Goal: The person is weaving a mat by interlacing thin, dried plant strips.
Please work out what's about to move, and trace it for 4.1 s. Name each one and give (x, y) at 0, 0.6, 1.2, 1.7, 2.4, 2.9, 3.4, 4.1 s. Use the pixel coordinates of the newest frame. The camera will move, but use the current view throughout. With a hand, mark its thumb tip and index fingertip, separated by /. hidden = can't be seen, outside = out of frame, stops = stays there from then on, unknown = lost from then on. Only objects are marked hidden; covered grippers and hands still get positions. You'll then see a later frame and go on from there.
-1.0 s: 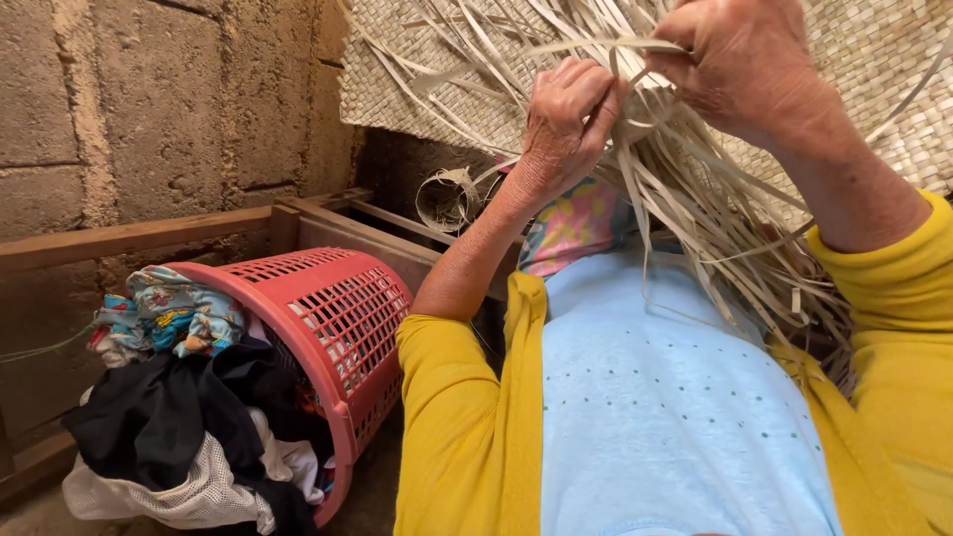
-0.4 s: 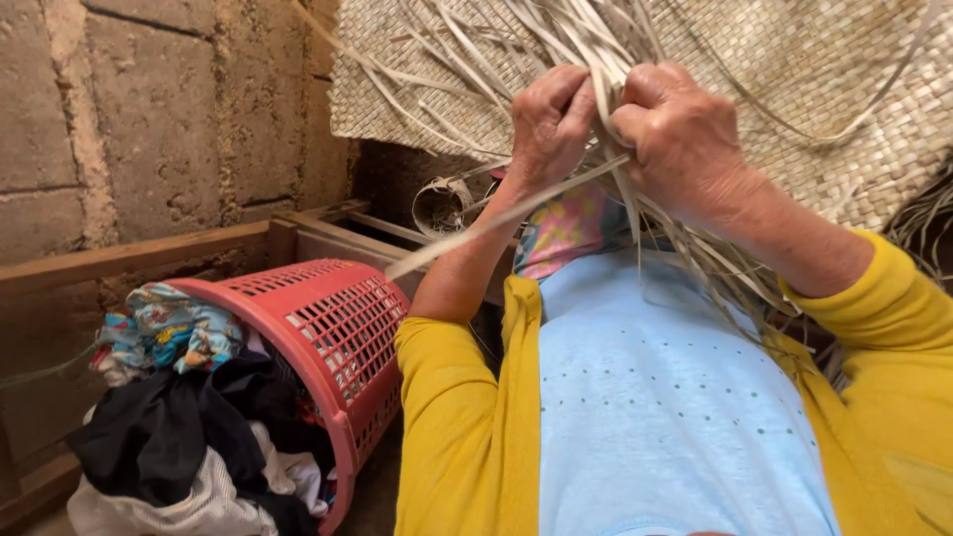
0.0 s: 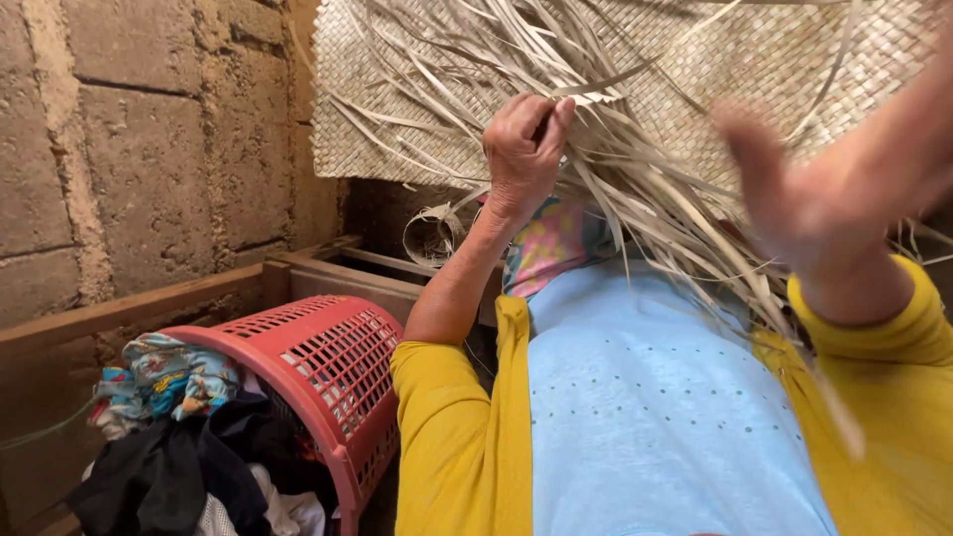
bunch of dried weaving strips attached to the mat: (643, 171) (606, 153) (614, 173) (610, 180) (661, 160) (710, 161) stops
single long dried plant strip: hidden hidden hidden (673, 105) (800, 67) outside outside (871, 17)
bundle of spare dried plant strips: (845, 244) (845, 244) (845, 244) (845, 244) (845, 244) (845, 244) (902, 308) (933, 342)
left hand: (567, 103)/(558, 126) (493, 60)/(490, 79) (548, 134)/(552, 127) (550, 141)/(548, 124) (584, 77)/(610, 47) (639, 65)/(635, 56) (656, 20)/(636, 32) (676, 30)/(647, 39)

